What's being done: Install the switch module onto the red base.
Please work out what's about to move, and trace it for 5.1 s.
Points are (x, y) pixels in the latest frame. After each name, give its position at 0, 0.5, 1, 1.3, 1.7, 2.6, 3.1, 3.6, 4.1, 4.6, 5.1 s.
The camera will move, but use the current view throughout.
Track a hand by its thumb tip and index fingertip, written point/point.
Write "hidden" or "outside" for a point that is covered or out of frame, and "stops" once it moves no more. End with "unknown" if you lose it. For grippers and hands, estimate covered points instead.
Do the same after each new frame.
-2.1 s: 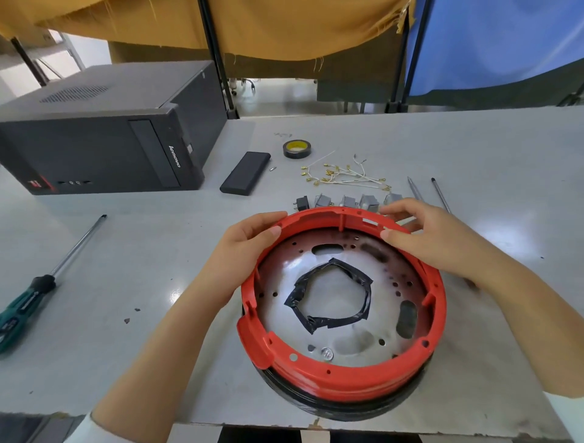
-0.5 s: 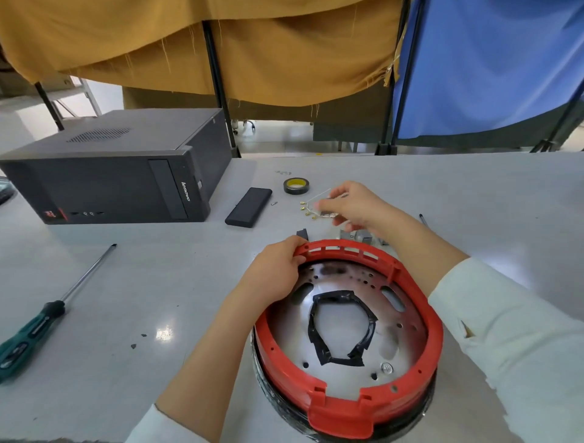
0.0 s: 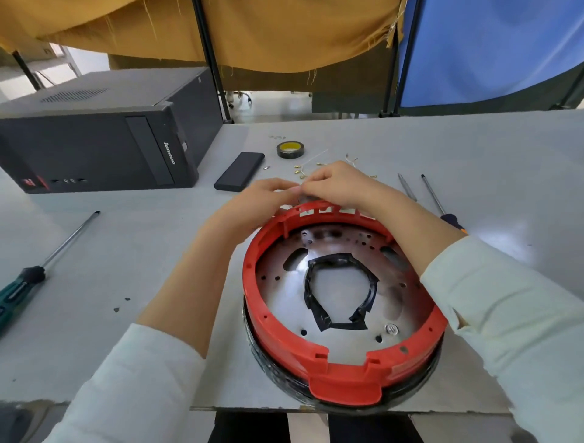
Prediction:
grey rocker switch: hidden hidden hidden (300, 202) (301, 202) (307, 212) (305, 202) (306, 209) (306, 211) (307, 211) (310, 217)
left hand: (303, 189)/(305, 190) (299, 194)/(310, 201) (294, 187)/(306, 197) (289, 184)/(300, 206) (289, 186)/(300, 200) (306, 195)/(298, 195) (294, 189)/(297, 201) (298, 192)/(295, 213) (311, 220)/(304, 204) (316, 220)/(307, 208) (316, 221)/(306, 212)
right hand: (299, 189)/(305, 202) (291, 196)/(296, 200) (292, 197)/(295, 201) (300, 190)/(293, 197) (297, 193)/(296, 200) (291, 193)/(296, 203) (296, 190)/(300, 195) (290, 190)/(301, 204) (292, 187)/(309, 205) (292, 186)/(326, 194) (291, 185)/(309, 209)

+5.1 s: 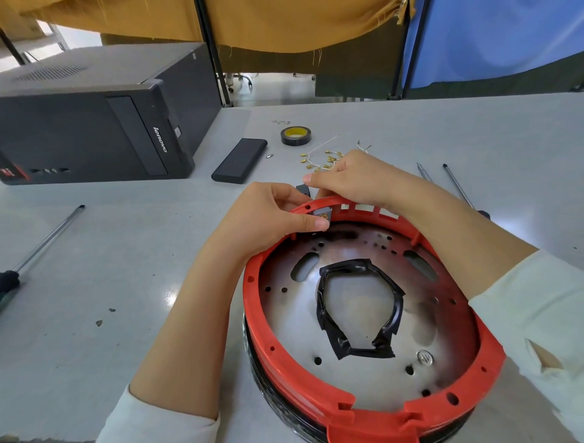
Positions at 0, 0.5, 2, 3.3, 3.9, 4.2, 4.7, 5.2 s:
round red base with metal plate: (367, 315) (370, 309) (356, 319) stops
grey rocker switch: (322, 216) hidden (296, 228) stops
grey rocker switch: hidden (354, 188) (326, 207) (328, 211) (329, 212) (329, 213) (314, 220) (314, 220)
left hand: (330, 221)/(317, 210) (343, 200)/(336, 199) (329, 228)/(315, 196) (329, 231)/(318, 202) (320, 244)/(316, 208) (322, 245)/(316, 207) (339, 222)/(329, 199) (344, 210)/(343, 203)
right hand: (300, 177)/(320, 205) (354, 192)/(348, 175) (300, 188)/(323, 195) (311, 183)/(320, 195) (316, 161)/(326, 192) (317, 159)/(330, 186) (337, 156)/(329, 176) (379, 195)/(364, 175)

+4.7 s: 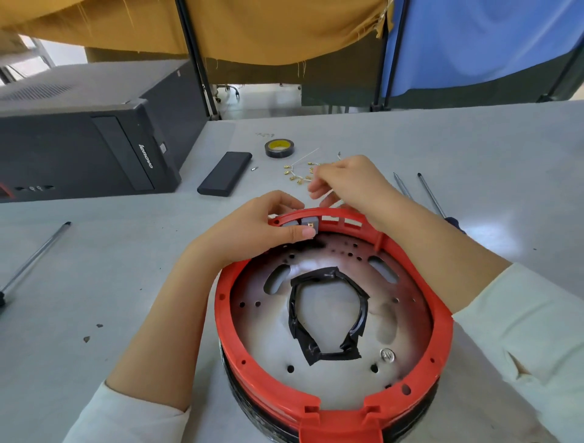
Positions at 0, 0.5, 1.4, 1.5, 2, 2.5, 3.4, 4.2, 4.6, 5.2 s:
grey rocker switch: hidden (352, 202) (302, 169) (299, 166) (303, 193) (311, 210) (312, 223) (314, 227) stops
left hand: (317, 233)/(308, 211) (322, 222)/(322, 214) (295, 165)/(295, 162) (289, 168)/(289, 161) (294, 182)/(269, 160) (302, 201)/(308, 196) (302, 201)/(311, 204) (301, 201)/(300, 219) (299, 201)/(295, 220) (309, 205)/(316, 218)
right hand: (314, 171)/(308, 190) (357, 205)/(344, 186) (300, 167)/(305, 153) (302, 160)/(295, 149) (294, 185)/(300, 184) (300, 199)/(303, 198) (298, 200)/(313, 213) (309, 185)/(328, 211) (311, 189)/(337, 208) (384, 200)/(372, 180)

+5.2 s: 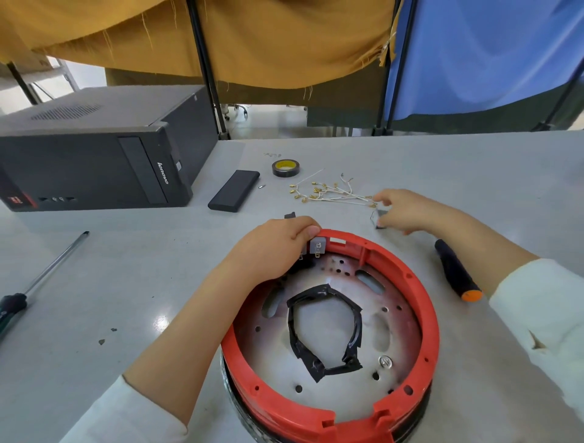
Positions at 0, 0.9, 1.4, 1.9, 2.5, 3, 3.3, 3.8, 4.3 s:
round red base with metal plate: (329, 336) (329, 339) (329, 339) (328, 337) (329, 336) (333, 339) (332, 340) (333, 339) (307, 315)
grey rocker switch: (379, 217) (352, 232) (336, 241) (337, 237) (335, 242) (335, 246) (335, 246) (334, 247) (253, 399)
left hand: (312, 223)/(318, 235) (313, 222)/(320, 235) (315, 222)/(316, 239) (314, 221)/(314, 239) (312, 221)/(311, 242) (311, 222)/(315, 237) (310, 223)/(316, 237) (311, 222)/(315, 236) (244, 231)/(245, 236)
right hand: (383, 219)/(372, 200) (313, 217)/(324, 220) (316, 218)/(332, 224) (319, 218)/(336, 217) (325, 210)/(344, 229) (328, 212)/(353, 231) (328, 211)/(351, 233) (331, 214)/(353, 232) (360, 265)/(364, 255)

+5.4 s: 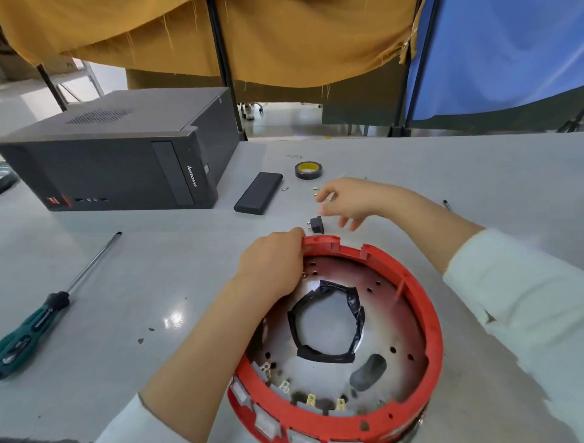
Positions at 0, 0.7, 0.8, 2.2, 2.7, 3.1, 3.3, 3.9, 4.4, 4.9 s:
round red base with metal plate: (333, 340) (346, 333) (342, 333) (345, 334) (344, 333) (343, 333) (343, 333) (344, 338) (346, 342) (338, 335)
black power socket: (316, 224) (341, 203) (345, 211) (343, 231) (341, 239) (341, 237) (342, 238) (345, 240) stops
left hand: (296, 242)/(293, 246) (303, 252)/(288, 244) (324, 251)/(304, 216) (327, 240)/(332, 229) (324, 233)/(338, 231) (334, 227)/(335, 236) (329, 229)/(333, 232) (347, 236)/(340, 238) (345, 239)/(332, 239) (345, 234)/(331, 240)
right hand: (316, 211)/(315, 203) (344, 211)/(333, 192) (349, 222)/(335, 200) (341, 241)/(331, 219) (335, 230)/(332, 234) (337, 232)/(340, 232) (339, 234)/(339, 234) (339, 232)/(338, 233) (339, 235)/(339, 234) (334, 234)/(343, 235)

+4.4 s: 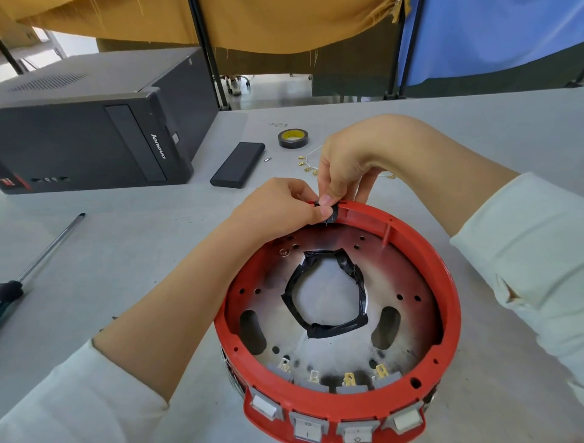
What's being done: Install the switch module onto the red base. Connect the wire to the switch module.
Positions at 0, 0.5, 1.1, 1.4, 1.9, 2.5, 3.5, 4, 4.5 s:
round red base with metal plate: (336, 320) (331, 316) (350, 319) (350, 325) (340, 300) (338, 279) stops
black power socket: (330, 213) (332, 213) (332, 292) (332, 335) stops
white wire with brass terminals: (308, 165) (308, 165) (308, 165) (308, 165) (308, 165) (308, 165) (308, 165) (308, 165) (337, 153)
left hand: (331, 208)/(316, 209) (330, 202)/(315, 210) (305, 216)/(285, 215) (307, 212)/(310, 213) (259, 231)/(252, 202) (315, 178)/(324, 180) (295, 191)/(308, 185) (291, 189)/(297, 175) (297, 190)/(302, 182)
right hand: (324, 205)/(324, 203) (317, 203)/(329, 204) (401, 222)/(372, 212) (339, 223)/(326, 200) (390, 215)/(384, 208) (341, 196)/(318, 174) (363, 177)/(358, 171) (370, 163)/(365, 151) (365, 152)/(357, 157)

